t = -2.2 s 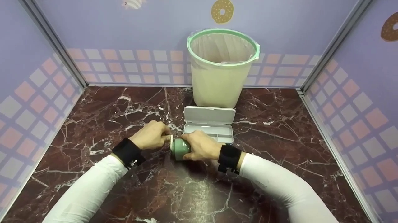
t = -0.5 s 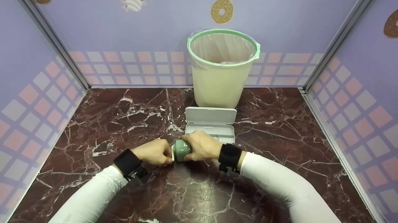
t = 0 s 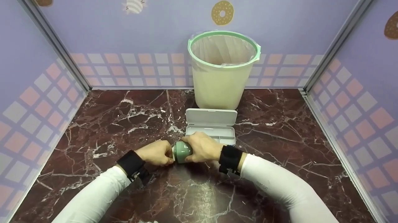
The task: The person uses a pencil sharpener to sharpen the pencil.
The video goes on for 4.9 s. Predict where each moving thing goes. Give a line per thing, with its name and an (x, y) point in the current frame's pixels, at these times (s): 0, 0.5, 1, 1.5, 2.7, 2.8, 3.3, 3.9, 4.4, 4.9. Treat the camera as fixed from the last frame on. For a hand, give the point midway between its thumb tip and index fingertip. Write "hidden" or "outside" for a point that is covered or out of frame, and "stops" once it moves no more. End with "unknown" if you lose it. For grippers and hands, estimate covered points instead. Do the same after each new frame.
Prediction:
left hand: (167, 161) (167, 153) (168, 145) (168, 140) (163, 153) (163, 156) (166, 160) (164, 149) (164, 141) (164, 139)

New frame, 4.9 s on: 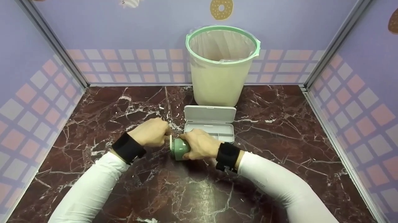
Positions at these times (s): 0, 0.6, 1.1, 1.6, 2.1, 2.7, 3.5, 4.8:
left hand: (162, 137) (159, 147) (160, 154) (165, 161) (164, 156) (162, 144) (159, 136) (160, 151)

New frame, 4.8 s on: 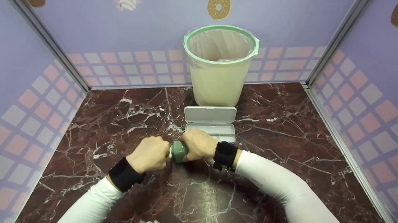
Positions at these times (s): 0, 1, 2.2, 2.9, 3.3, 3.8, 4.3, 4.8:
left hand: (160, 154) (161, 146) (158, 150) (165, 161) (165, 155) (162, 145) (161, 140) (161, 151)

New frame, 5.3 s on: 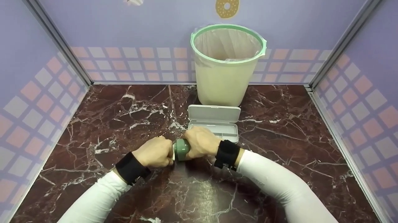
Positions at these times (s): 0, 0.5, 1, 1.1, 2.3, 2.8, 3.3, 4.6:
left hand: (166, 159) (170, 159) (170, 145) (169, 144) (161, 142) (161, 146) (160, 146) (163, 147)

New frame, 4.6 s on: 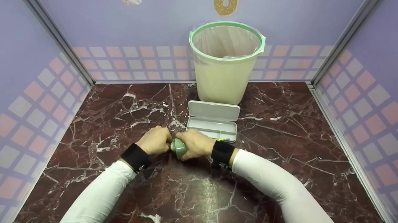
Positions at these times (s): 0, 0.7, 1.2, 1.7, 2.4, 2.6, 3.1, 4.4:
left hand: (163, 145) (161, 141) (160, 149) (167, 159) (164, 149) (163, 145) (164, 138) (162, 147)

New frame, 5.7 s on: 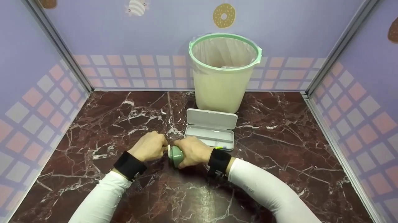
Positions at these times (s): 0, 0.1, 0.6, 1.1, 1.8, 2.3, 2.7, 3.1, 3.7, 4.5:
left hand: (160, 148) (162, 145) (162, 153) (164, 168) (162, 156) (162, 145) (159, 153) (159, 160) (164, 165) (162, 146)

